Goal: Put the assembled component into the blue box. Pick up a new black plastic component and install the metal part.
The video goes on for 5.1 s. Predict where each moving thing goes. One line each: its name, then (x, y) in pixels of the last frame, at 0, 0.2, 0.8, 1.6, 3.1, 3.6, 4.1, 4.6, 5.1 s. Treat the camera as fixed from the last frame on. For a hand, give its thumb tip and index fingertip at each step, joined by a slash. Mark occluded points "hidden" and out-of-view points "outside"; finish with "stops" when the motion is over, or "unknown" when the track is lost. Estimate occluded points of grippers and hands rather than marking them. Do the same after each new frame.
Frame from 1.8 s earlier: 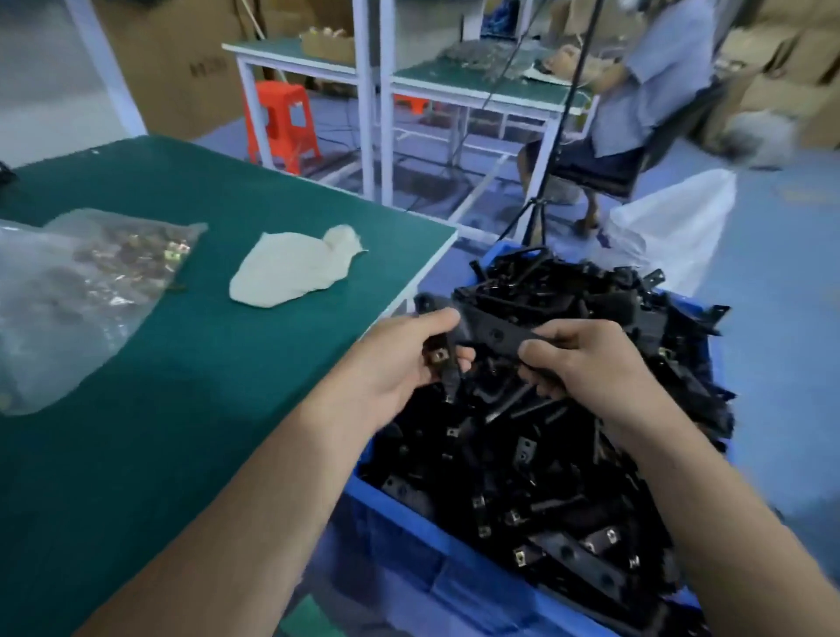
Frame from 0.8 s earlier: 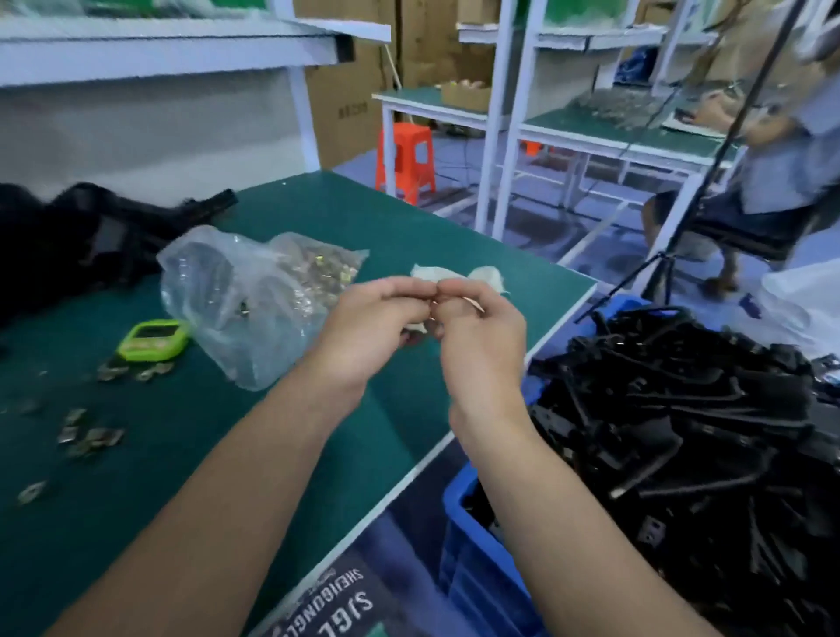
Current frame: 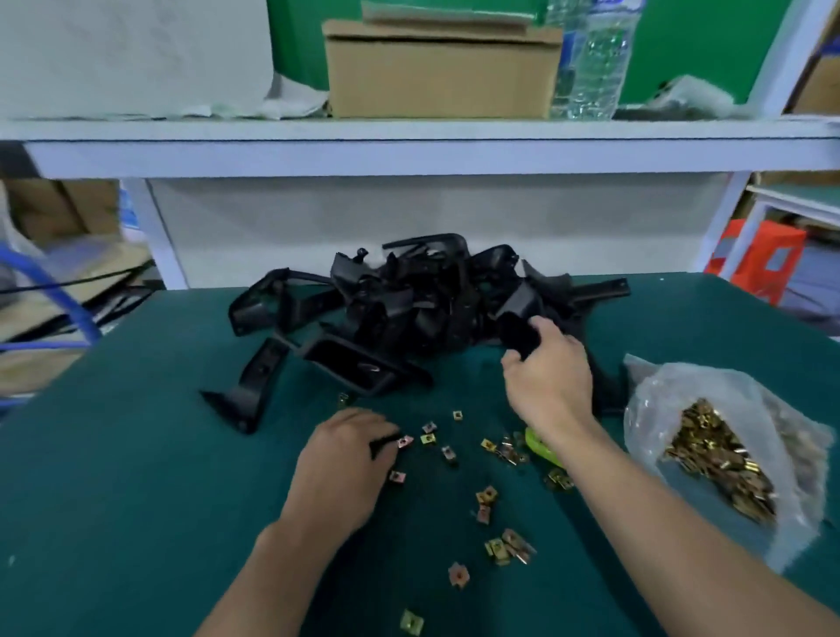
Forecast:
black plastic bracket: (522, 313) (519, 302) (517, 322) (524, 426) (523, 430) (513, 442) (488, 461) stops
brass metal clip: hidden hidden hidden hidden hidden (446, 471) (439, 458) (441, 455) (446, 463)
left hand: (393, 445)/(400, 430) (395, 445)/(409, 440) (411, 446)/(407, 397) (413, 442)/(436, 438) (500, 527)/(479, 518) (450, 478)/(450, 482) (429, 459)/(445, 447) (433, 457)/(447, 452) (434, 465)/(445, 459)
right hand: (512, 347)/(530, 316) (511, 314)/(562, 285) (524, 365)/(520, 307) (519, 471)/(533, 455) (510, 462)/(529, 469) (510, 475)/(529, 465) (501, 489)/(510, 466) stops

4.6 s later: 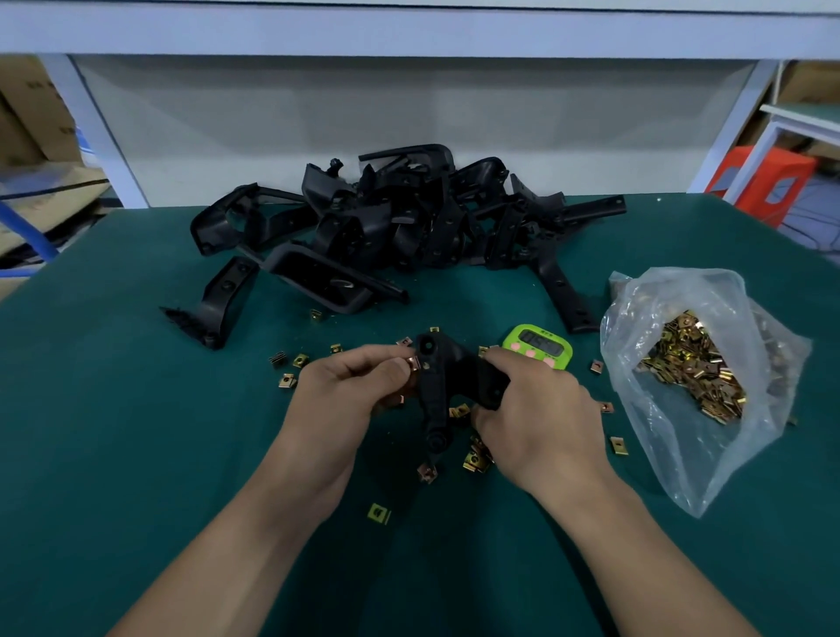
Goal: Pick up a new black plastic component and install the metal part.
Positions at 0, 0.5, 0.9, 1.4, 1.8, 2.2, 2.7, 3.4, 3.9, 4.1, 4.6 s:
black plastic bracket: (466, 372) (461, 374) (464, 372) (462, 372) (464, 382) (460, 383) (455, 384) (452, 361) (458, 364) (472, 363) (588, 355)
brass metal clip: (412, 364) (416, 371) (417, 369) (415, 367) (417, 378) (412, 388) (418, 367) (409, 362) (418, 369) (440, 353) (588, 317)
left hand: (404, 366)/(417, 360) (404, 374)/(414, 366) (413, 373)/(429, 377) (413, 372)/(431, 374) (407, 382)/(420, 375) (404, 397)/(407, 388) (410, 367)/(416, 369) (442, 354)/(416, 381) (439, 361)/(429, 395) (432, 351)/(433, 395) (422, 361)/(436, 396)
right hand: (477, 401)/(481, 376) (476, 403)/(483, 381) (471, 406)/(480, 377) (468, 407)/(474, 373) (477, 408)/(475, 367) (478, 409)/(478, 379) (467, 412)/(473, 384) (464, 386)/(465, 371) (468, 394)/(469, 372) (470, 387)/(487, 373) (552, 379)/(594, 373)

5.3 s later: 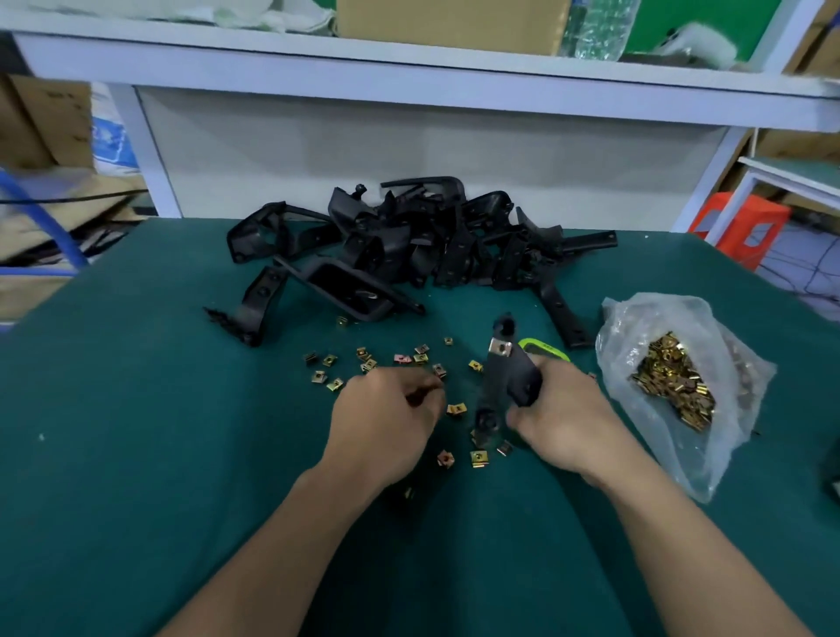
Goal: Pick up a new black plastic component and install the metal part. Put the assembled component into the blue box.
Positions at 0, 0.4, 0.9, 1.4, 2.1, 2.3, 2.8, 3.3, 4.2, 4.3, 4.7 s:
black plastic bracket: (513, 369) (510, 344) (491, 352) (498, 354) (494, 361) (488, 363) (483, 359) (473, 352) outside outside hidden
brass metal clip: (500, 347) (550, 296) (463, 357) (469, 356) (465, 356) (454, 362) (450, 358) (431, 355) outside outside hidden
brass metal clip: hidden (454, 377) (449, 376) (454, 390) (456, 402) (453, 400) hidden hidden hidden hidden hidden
left hand: (440, 388)/(447, 387) (442, 385)/(468, 369) (443, 380)/(451, 366) (446, 397)/(456, 388) (451, 409)/(460, 385) (450, 408)/(454, 387) (458, 397)/(461, 367) (453, 390)/(447, 409) outside outside unknown
right hand: (512, 416)/(508, 400) (453, 387)/(468, 380) (513, 379)/(512, 362) (524, 392)/(521, 380) (518, 400)/(507, 378) (518, 401)/(506, 380) (502, 387)/(506, 376) (484, 388)/(498, 378) outside outside unknown

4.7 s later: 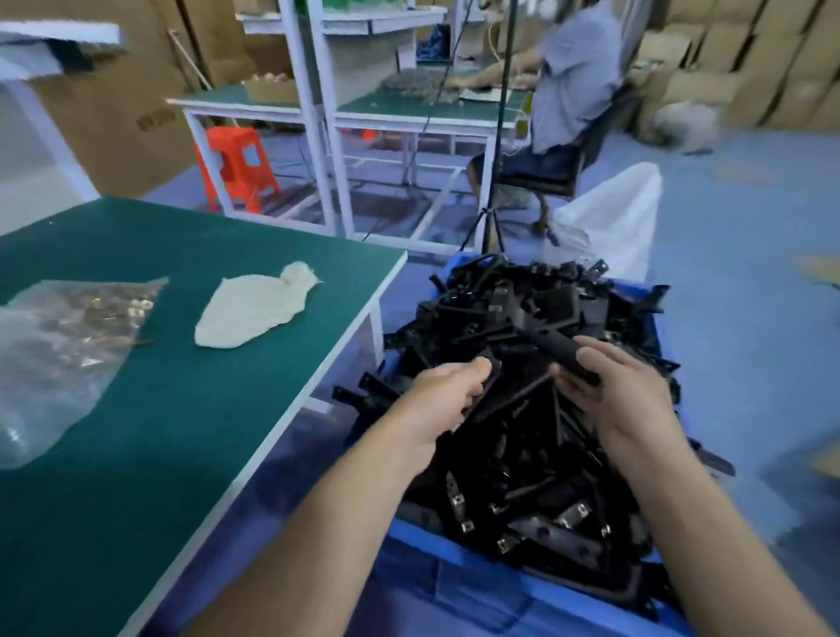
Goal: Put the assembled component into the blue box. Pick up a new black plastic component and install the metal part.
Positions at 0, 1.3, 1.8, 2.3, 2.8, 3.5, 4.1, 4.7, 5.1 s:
left hand: (486, 359)/(485, 370) outside outside outside outside outside outside outside outside
right hand: (573, 350)/(569, 343) outside outside outside outside outside outside outside outside

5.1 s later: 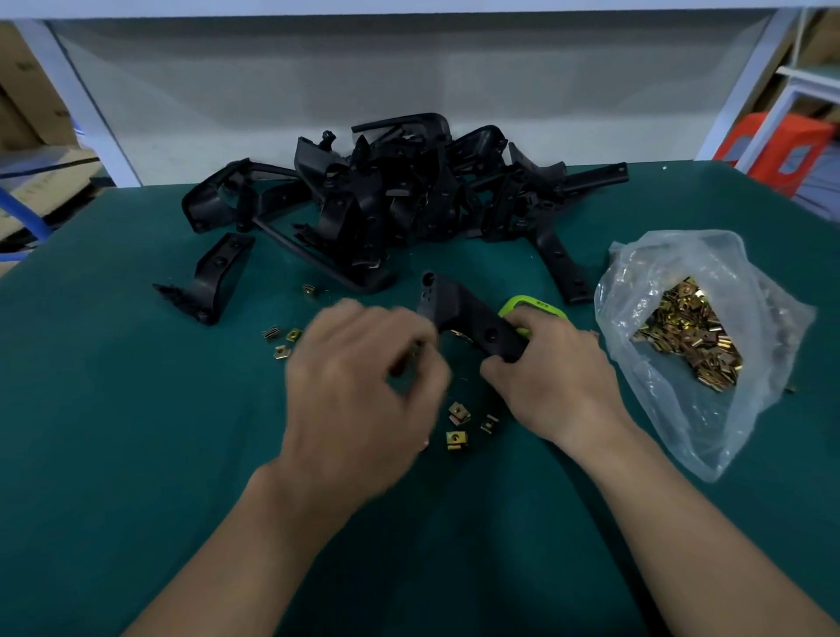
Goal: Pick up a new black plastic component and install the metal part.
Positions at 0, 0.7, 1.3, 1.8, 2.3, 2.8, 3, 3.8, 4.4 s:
black plastic bracket: (467, 315) (486, 288) (467, 304) (450, 331) (440, 341) (442, 337) (439, 340) (439, 336) (424, 333)
brass metal clip: hidden hidden (379, 327) (392, 341) (380, 333) (381, 327) (379, 328) (373, 333) (368, 336)
left hand: (421, 336)/(428, 352) (495, 401)/(499, 380) (361, 314)/(374, 327) (384, 328)/(391, 322) (370, 322)/(372, 315) (366, 314)/(365, 308) (366, 316)/(363, 312) (391, 332)/(392, 322) (401, 327)/(362, 272)
right hand: (493, 358)/(503, 349) (499, 337)/(507, 334) (488, 363)/(505, 353) (490, 368)/(479, 329) (487, 374)/(472, 336) (490, 374)/(478, 336) (485, 378)/(476, 342) (493, 370)/(481, 338) (509, 394)/(480, 371)

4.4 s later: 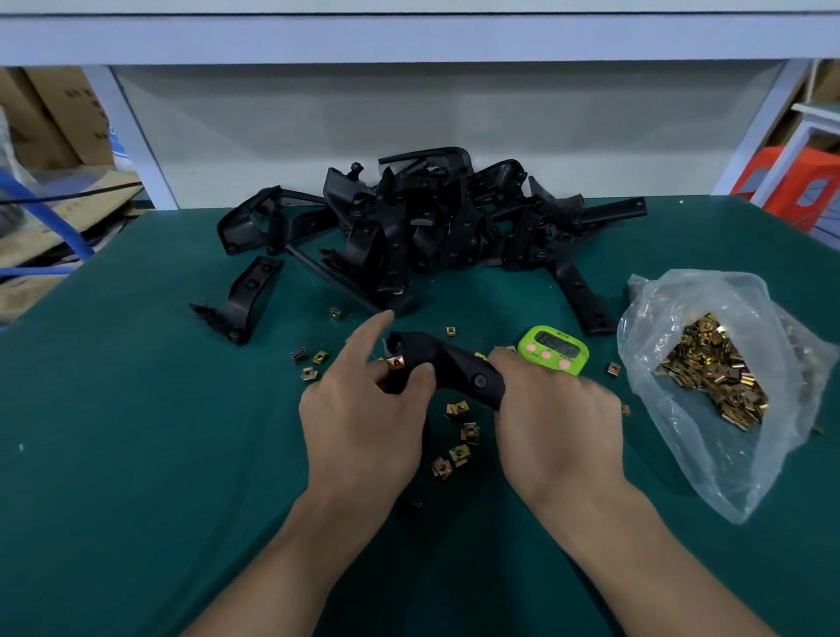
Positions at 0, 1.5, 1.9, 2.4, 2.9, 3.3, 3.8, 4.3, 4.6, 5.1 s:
black plastic bracket: (451, 363) (475, 352) (466, 360) (487, 336) (494, 315) (511, 295) (510, 295) (509, 295) (508, 294) (517, 285)
brass metal clip: (395, 363) (450, 306) (433, 319) (486, 268) (502, 260) (548, 251) (550, 255) (546, 260) (551, 257) (561, 250)
brass metal clip: hidden hidden hidden (446, 401) (463, 420) (468, 430) (465, 421) (470, 412) (463, 422) (468, 408)
left hand: (428, 355)/(393, 301) (440, 419)/(426, 420) (422, 392)/(418, 397) (443, 413)/(450, 389) (472, 442)/(467, 416) (482, 431)/(468, 410) (475, 438)/(473, 419) (464, 435)/(462, 412) (456, 445)/(458, 423) (482, 418)/(462, 432)
right hand: (531, 424)/(503, 400) (492, 407)/(490, 395) (485, 413)/(484, 399) (473, 397)/(481, 395) (456, 411)/(472, 416) (456, 402)/(478, 417) (464, 403)/(486, 420) (476, 395)/(476, 401) (464, 406)/(479, 421) (465, 391)/(481, 408)

